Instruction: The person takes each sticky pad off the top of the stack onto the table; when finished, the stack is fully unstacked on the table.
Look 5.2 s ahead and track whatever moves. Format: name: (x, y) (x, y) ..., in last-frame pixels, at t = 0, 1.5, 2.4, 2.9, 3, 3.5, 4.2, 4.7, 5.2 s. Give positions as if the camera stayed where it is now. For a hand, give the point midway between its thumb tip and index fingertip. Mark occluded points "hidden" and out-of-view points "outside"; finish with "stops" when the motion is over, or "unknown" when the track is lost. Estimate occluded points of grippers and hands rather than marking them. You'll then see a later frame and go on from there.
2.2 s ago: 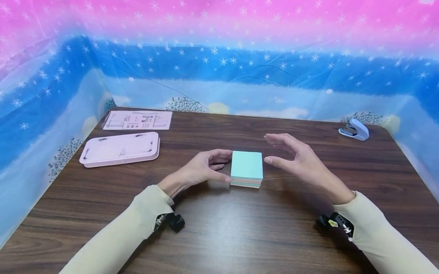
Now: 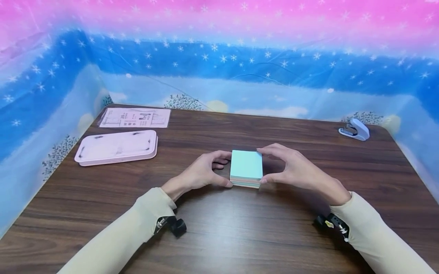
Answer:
light blue sticky pad: (246, 164) (247, 162) (256, 139) (263, 127) (263, 126) (267, 124) (265, 127) stops
right hand: (254, 164) (254, 161) (263, 141) (268, 128) (268, 126) (270, 124) (268, 127) stops

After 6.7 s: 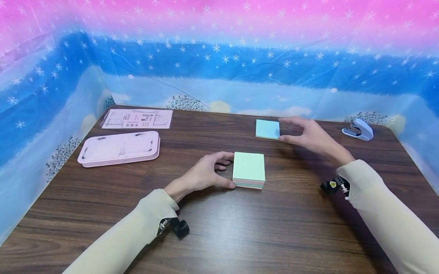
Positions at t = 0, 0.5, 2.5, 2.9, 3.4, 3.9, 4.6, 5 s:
light green sticky pad: (249, 166) (249, 166) (249, 166) (249, 166) (249, 166) (250, 164) (264, 152) (276, 142)

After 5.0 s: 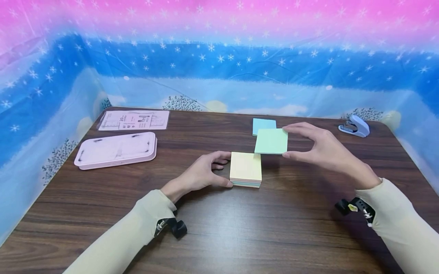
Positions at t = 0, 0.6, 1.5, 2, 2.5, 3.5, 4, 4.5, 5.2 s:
light green sticky pad: (272, 141) (290, 130) (299, 132) stops
right hand: (276, 142) (293, 132) (300, 133) (299, 134) (300, 133) (276, 129) (264, 142) (254, 154) (250, 165)

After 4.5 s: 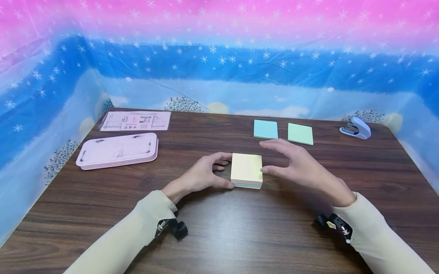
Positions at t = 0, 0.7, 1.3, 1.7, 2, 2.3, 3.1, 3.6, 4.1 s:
pale yellow sticky pad: (246, 167) (247, 167) (247, 167) (247, 166) (249, 165) (255, 160) (279, 151) (292, 151) (296, 153)
right hand: (255, 156) (251, 167) (252, 167) (252, 167) (254, 165) (259, 161) (282, 152) (294, 152) (296, 153)

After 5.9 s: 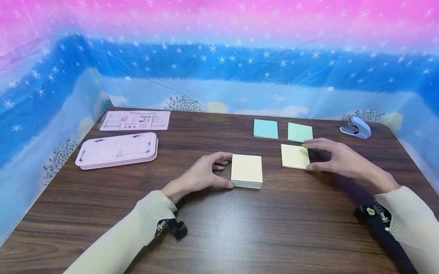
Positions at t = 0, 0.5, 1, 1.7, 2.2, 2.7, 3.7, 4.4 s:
pale yellow sticky pad: (247, 168) (247, 168) (247, 168) (247, 168) (247, 168) (247, 168) (264, 163) (294, 160)
right hand: (296, 155) (278, 154) (259, 161) (252, 167) (251, 169) (252, 168) (268, 162) (297, 160)

